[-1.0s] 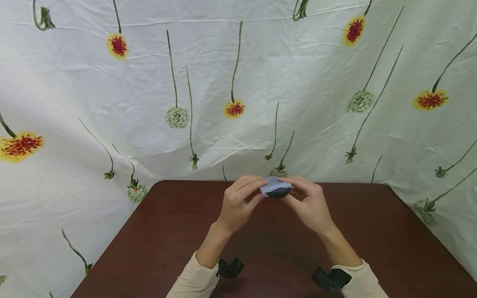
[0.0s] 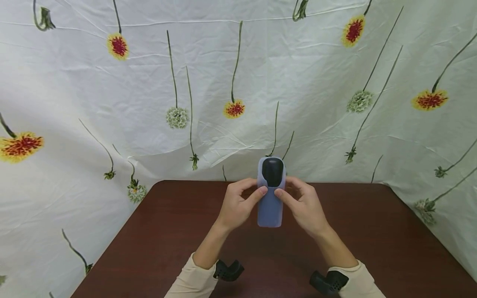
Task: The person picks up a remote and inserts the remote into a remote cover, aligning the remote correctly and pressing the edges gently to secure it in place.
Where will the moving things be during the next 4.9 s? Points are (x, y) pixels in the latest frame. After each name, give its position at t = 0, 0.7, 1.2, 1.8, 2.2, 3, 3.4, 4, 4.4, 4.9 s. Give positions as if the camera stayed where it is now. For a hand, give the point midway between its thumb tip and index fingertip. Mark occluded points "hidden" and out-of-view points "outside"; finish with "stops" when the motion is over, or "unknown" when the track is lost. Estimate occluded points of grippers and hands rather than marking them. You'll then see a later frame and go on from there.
black remote control: (271, 187) (274, 188) (271, 190) (269, 189) (266, 191) (263, 194) (263, 190) (268, 186) stops
translucent silicone remote cover: (271, 194) (274, 195) (271, 199) (271, 197) (269, 199) (266, 203) (268, 195) stops
left hand: (258, 187) (251, 177) (255, 182) (249, 183) (246, 177) (241, 179) (242, 178) (249, 176) (248, 174) (257, 182)
right hand: (265, 185) (266, 187) (262, 189) (261, 190) (257, 193) (255, 196) (259, 192) (261, 189) stops

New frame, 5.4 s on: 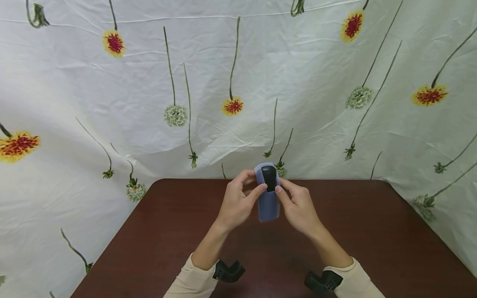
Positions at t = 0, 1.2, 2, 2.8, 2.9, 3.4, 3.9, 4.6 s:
black remote control: (268, 189) (269, 193) (273, 189) (274, 198) (275, 198) (274, 196) (275, 196) (268, 190)
translucent silicone remote cover: (268, 195) (266, 199) (273, 195) (273, 205) (273, 205) (272, 202) (273, 201) (269, 196)
left hand: (256, 180) (257, 184) (261, 183) (263, 188) (263, 188) (264, 189) (264, 188) (257, 180)
right hand: (263, 181) (269, 188) (274, 180) (273, 191) (274, 190) (275, 182) (276, 181) (269, 183)

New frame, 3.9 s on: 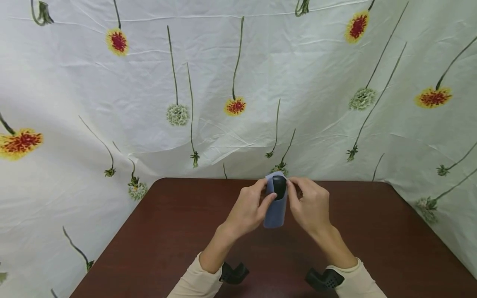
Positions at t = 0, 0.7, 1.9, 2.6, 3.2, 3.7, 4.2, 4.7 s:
black remote control: (277, 196) (271, 190) (264, 196) (266, 205) (270, 199) (271, 196) (272, 197) (276, 189)
translucent silicone remote cover: (276, 202) (271, 196) (267, 198) (267, 209) (270, 201) (272, 200) (271, 200) (276, 189)
left hand: (266, 188) (259, 180) (250, 186) (255, 187) (256, 179) (258, 185) stops
right hand: (279, 182) (271, 183) (255, 203) (253, 208) (258, 200) (264, 201) (262, 199) (267, 190)

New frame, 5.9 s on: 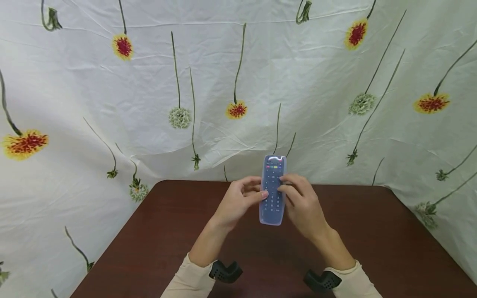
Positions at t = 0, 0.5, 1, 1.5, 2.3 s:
black remote control: (273, 190) (273, 186) (272, 189) (272, 203) (273, 249)
translucent silicone remote cover: (273, 190) (273, 186) (272, 189) (272, 203) (273, 249)
left hand: (258, 187) (259, 185) (258, 187) (258, 196) (257, 241)
right hand: (272, 189) (268, 183) (269, 184) (268, 197) (267, 240)

